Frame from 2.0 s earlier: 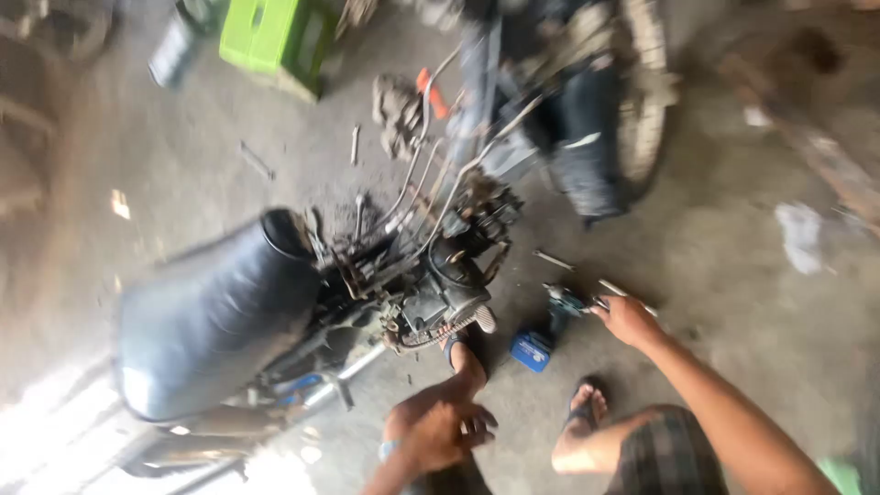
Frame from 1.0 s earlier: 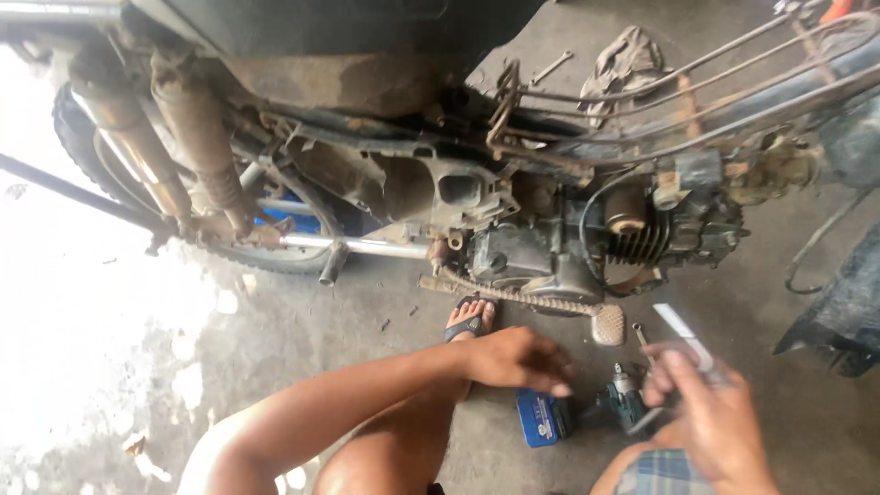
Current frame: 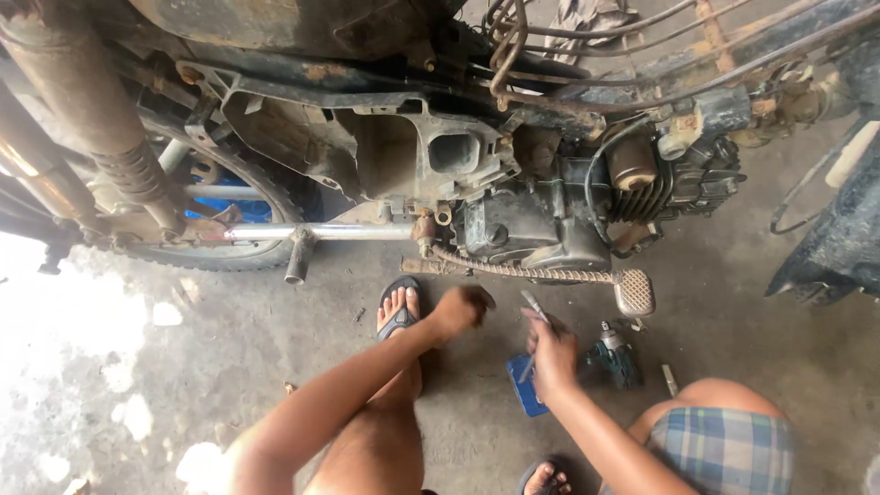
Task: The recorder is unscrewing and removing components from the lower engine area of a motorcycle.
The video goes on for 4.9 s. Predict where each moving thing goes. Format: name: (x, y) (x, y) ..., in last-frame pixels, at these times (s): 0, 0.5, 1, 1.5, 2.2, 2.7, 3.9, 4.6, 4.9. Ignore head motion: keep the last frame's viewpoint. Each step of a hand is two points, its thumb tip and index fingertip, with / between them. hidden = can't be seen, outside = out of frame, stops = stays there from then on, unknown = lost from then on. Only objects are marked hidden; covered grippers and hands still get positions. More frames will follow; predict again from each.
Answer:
L-shaped socket wrench: (542, 319) (522, 343) (523, 336) (516, 310) (502, 307) (489, 311) (491, 302) (497, 308) (498, 310)
left hand: (482, 322)/(493, 314) (507, 273)/(497, 276) (497, 278)/(504, 273) (482, 292)/(475, 292) (453, 282)/(445, 298) (430, 263)/(428, 276) (470, 265)/(478, 254) (485, 272)/(490, 265) (498, 279)/(506, 272)
right hand: (534, 320)/(526, 318) (549, 305)/(537, 298) (545, 297)/(531, 293) (558, 279)/(543, 280) (549, 275)/(526, 275) (547, 268)/(515, 270) (535, 269)/(529, 284) (526, 273)/(517, 276) (536, 273)/(522, 275)

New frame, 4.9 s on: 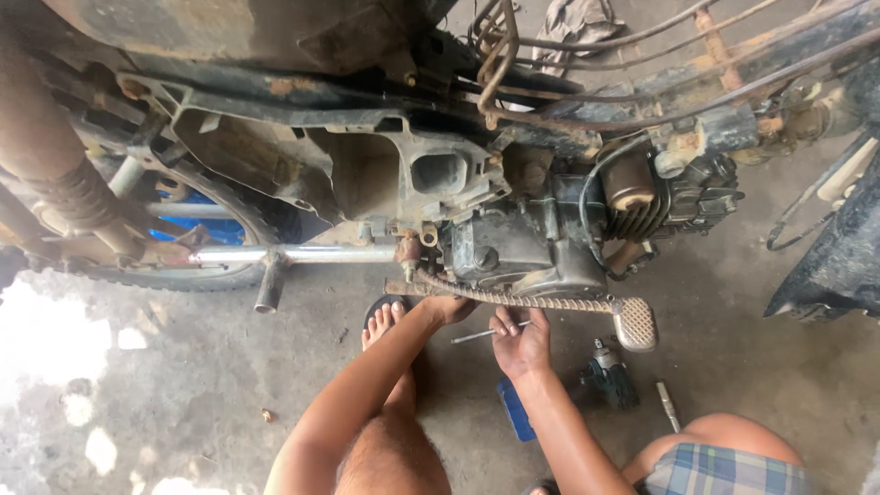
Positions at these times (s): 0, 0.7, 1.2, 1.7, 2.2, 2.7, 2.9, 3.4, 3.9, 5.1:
L-shaped socket wrench: (491, 331) (511, 338) (501, 349) stops
small combination spanner: (647, 328) (647, 328) (633, 308) (714, 291) (769, 284) (782, 287) (784, 283) (817, 303) (825, 331) hidden
rusty exhaust pipe: (474, 296) (450, 303) (434, 299) (412, 299) (594, 277) stops
dark metal engine lever: (633, 264) (633, 264) (633, 264) (633, 264) (633, 264) (649, 371) (649, 335) (635, 336) (625, 359) (619, 346)
left hand: (490, 294)/(499, 287) (387, 287)/(389, 304) (389, 292)/(394, 318) (367, 302)/(379, 334) (603, 383)/(646, 367) (650, 369)/(653, 360) (652, 345)/(652, 335) (642, 333)/(640, 326) (645, 349)/(650, 332) (640, 324)/(628, 318)
right hand: (530, 291)/(515, 294) (533, 299)/(530, 298) (615, 314)/(617, 314) (674, 287)/(655, 280) (691, 260)/(672, 259) (692, 255)/(675, 257) (686, 254)/(670, 259) (698, 277)/(673, 274) (625, 285)/(621, 279) (596, 243)/(596, 232)

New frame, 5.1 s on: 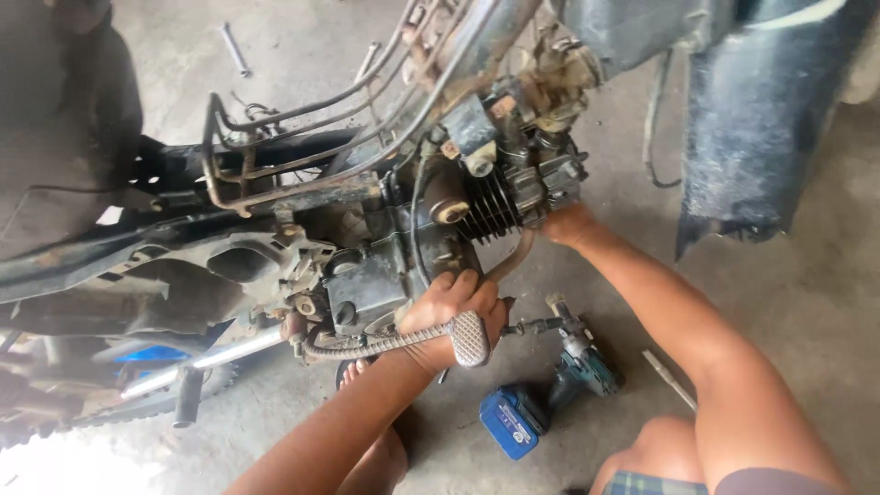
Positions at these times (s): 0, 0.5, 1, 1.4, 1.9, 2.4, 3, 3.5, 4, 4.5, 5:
small combination spanner: hidden hidden (553, 213) (543, 223) (544, 224) (545, 225) (544, 215) (536, 252) (556, 247) (546, 222) hidden
rusty exhaust pipe: (513, 257) (513, 257) (513, 257) (513, 257) (513, 257) (513, 257) (513, 257) (416, 326) (416, 339) stops
dark metal engine lever: (536, 326) (529, 318) (531, 315) (531, 316) (528, 315) (527, 312) (501, 265) stops
left hand: (496, 316)/(482, 314) (484, 310)/(479, 303) (483, 311)/(476, 308) (479, 305)/(475, 302) (478, 309)/(476, 303) (481, 302)/(475, 299) (422, 388)/(411, 394) (325, 339)/(330, 365) (337, 359)/(337, 377) (336, 359)/(334, 380) (330, 362)/(332, 383)
right hand: (528, 216)/(526, 204) (520, 201)/(509, 184) (563, 227)/(559, 212) (546, 227)/(543, 216) (536, 215)/(534, 197) (551, 232)/(549, 219) (565, 229)/(570, 221) (530, 268)/(534, 277) (545, 243)/(545, 235) (540, 223)/(543, 213) (539, 220)/(534, 210)

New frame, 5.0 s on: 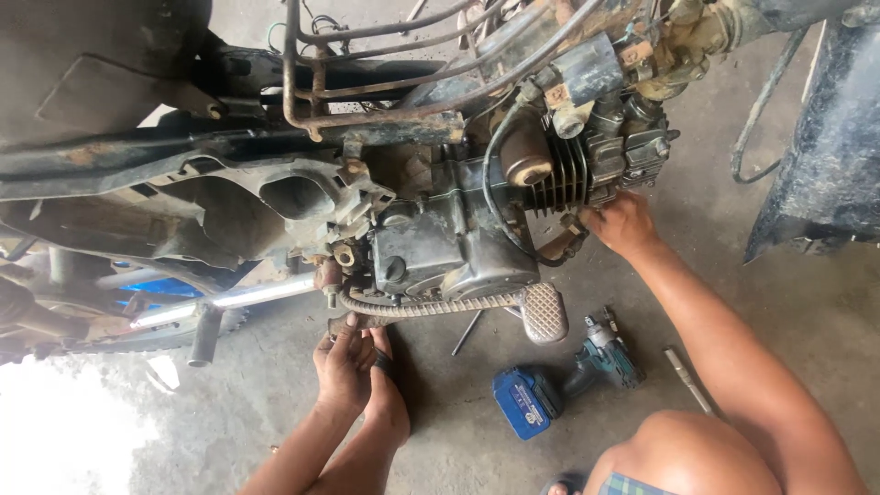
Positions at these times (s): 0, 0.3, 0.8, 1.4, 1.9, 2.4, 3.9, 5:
small combination spanner: hidden hidden hidden hidden (596, 206) (609, 207) (575, 248) (591, 302)
rusty exhaust pipe: (440, 309) (436, 309) (432, 308) (428, 307) (424, 310) (422, 308) (441, 327) (473, 357)
left hand: (350, 319)/(350, 340) (351, 321)/(352, 338) (348, 322)/(344, 338) (350, 326)/(348, 335) (349, 326)/(350, 335) (346, 322)/(355, 328) (364, 365)/(363, 368) (449, 299)/(458, 302)
right hand: (586, 208)/(583, 196) (585, 202)/(590, 198) (600, 200)/(603, 198) (601, 205)/(602, 200) (620, 211)/(616, 210) (615, 208)/(618, 198) (571, 256)/(571, 232) (579, 251)/(584, 262)

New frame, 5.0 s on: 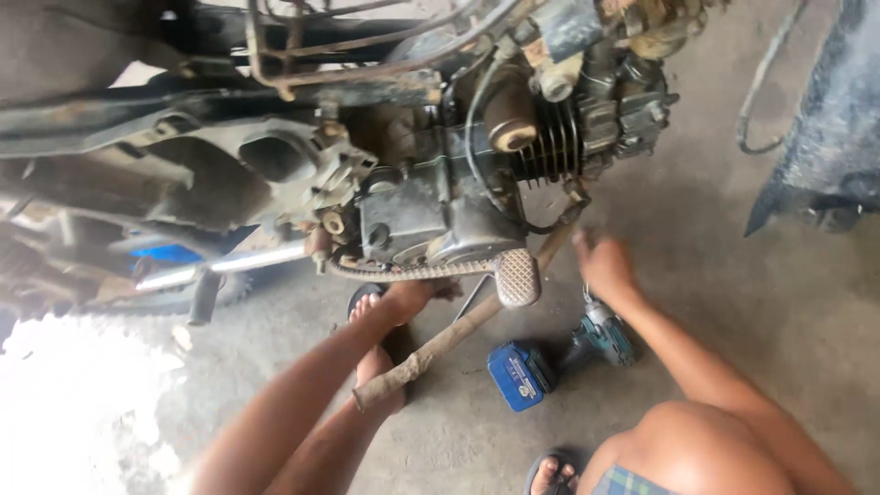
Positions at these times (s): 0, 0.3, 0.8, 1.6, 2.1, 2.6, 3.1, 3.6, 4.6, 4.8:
L-shaped socket wrench: (476, 292) (476, 292) (456, 347) hidden outside outside outside outside outside outside
left hand: (444, 280)/(453, 282) (445, 299)/(452, 290) (389, 355)/(388, 351) (298, 277)/(319, 262) (336, 238)/(344, 248) (350, 245)/(358, 246) (346, 239)/(348, 245) (349, 239)/(354, 240) (196, 274)/(200, 221) (271, 249)/(256, 227)
right hand: (577, 234)/(583, 245) (509, 273)/(514, 264) (532, 291)/(539, 284) (336, 302)/(328, 283) (355, 260)/(360, 251) (359, 250)/(366, 248) (386, 237)/(379, 228) (328, 250)/(332, 236) (307, 245)/(294, 212) (299, 261)/(294, 242)

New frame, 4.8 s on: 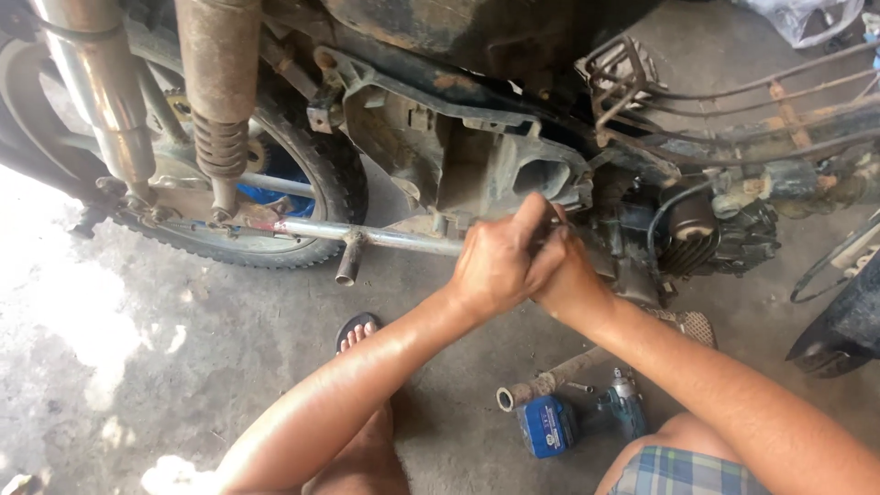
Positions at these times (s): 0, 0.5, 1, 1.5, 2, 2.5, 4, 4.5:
L-shaped socket wrench: (550, 227) (441, 273) (430, 284) (636, 357) (546, 349) (538, 327) (530, 309) (530, 303)
left hand: (566, 240)/(551, 221) (431, 264)/(427, 273) (400, 240)/(426, 263) (548, 424)/(515, 402) (520, 339)/(526, 332) (519, 291)/(515, 284) (542, 255)/(526, 266) (546, 257)/(529, 268)
right hand: (514, 256)/(522, 241) (475, 283)/(460, 259) (461, 293)/(451, 277) (667, 358)/(635, 341) (567, 377)/(560, 351) (542, 359)/(527, 351) (537, 326)/(518, 329) (538, 325)/(523, 331)

